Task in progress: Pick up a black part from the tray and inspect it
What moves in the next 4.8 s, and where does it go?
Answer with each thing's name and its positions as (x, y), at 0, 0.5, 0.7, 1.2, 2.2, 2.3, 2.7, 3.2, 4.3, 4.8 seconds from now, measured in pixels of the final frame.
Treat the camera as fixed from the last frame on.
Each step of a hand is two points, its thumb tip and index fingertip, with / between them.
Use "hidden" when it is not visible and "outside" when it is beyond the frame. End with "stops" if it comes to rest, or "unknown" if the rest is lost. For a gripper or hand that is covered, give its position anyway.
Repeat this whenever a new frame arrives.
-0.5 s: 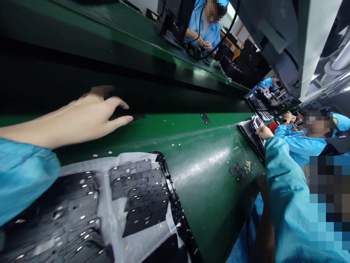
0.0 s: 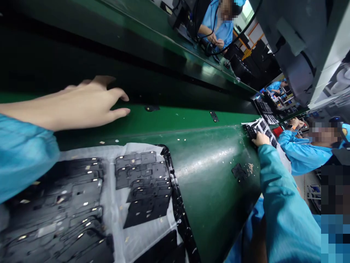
small flat black plastic part: (152, 108) (152, 108) (152, 108) (181, 122) (174, 161) (168, 159) (159, 160) (163, 158) (146, 148) (131, 150)
right hand: (253, 140)/(257, 136) (245, 127)/(247, 129) (209, 113)/(211, 115) (155, 109)/(170, 107) (187, 129)/(186, 129) (187, 129)/(186, 129) (188, 128)/(186, 130) (188, 128)/(190, 129) (175, 123)/(175, 122) (170, 125)/(172, 125)

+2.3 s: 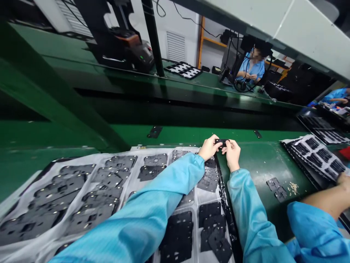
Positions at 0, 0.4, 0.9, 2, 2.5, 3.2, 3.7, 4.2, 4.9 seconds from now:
small flat black plastic part: (221, 143) (218, 143) (219, 143) (214, 139) (212, 138) (210, 138) (213, 142) (213, 142) (218, 137)
left hand: (222, 143)/(219, 143) (222, 144)/(220, 143) (222, 143)/(220, 144) (214, 134)/(215, 132) (212, 132)/(214, 133) (209, 133)/(212, 134) (209, 133)/(211, 133) (207, 130)/(210, 131) (212, 133)/(212, 131)
right hand: (227, 141)/(226, 142) (227, 141)/(226, 142) (228, 141)/(229, 142) (220, 137)/(220, 137) (218, 138)/(218, 139) (216, 140)/(218, 143) (216, 140)/(219, 144) (214, 139)/(217, 143) (217, 140)/(217, 141)

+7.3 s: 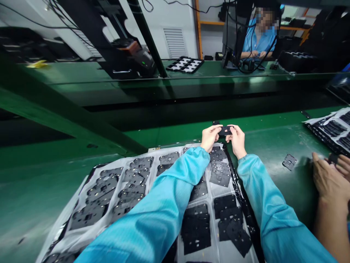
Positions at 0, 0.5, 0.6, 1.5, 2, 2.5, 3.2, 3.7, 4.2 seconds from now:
small flat black plastic part: (225, 131) (225, 132) (225, 131) (225, 131) (226, 131) (222, 131) (222, 130) (245, 132) (242, 245)
left hand: (221, 128)/(222, 126) (221, 128)/(222, 126) (221, 128)/(222, 126) (223, 129)/(223, 127) (222, 129)/(223, 126) (219, 128)/(220, 126) (219, 128)/(220, 126) (224, 118)/(226, 113) (175, 165)/(172, 168)
right hand: (231, 128)/(228, 127) (231, 127)/(228, 128) (231, 127)/(228, 128) (234, 128)/(230, 130) (234, 127)/(230, 126) (228, 128)/(228, 127) (228, 128)/(229, 126) (251, 132)/(252, 127) (253, 237)/(249, 231)

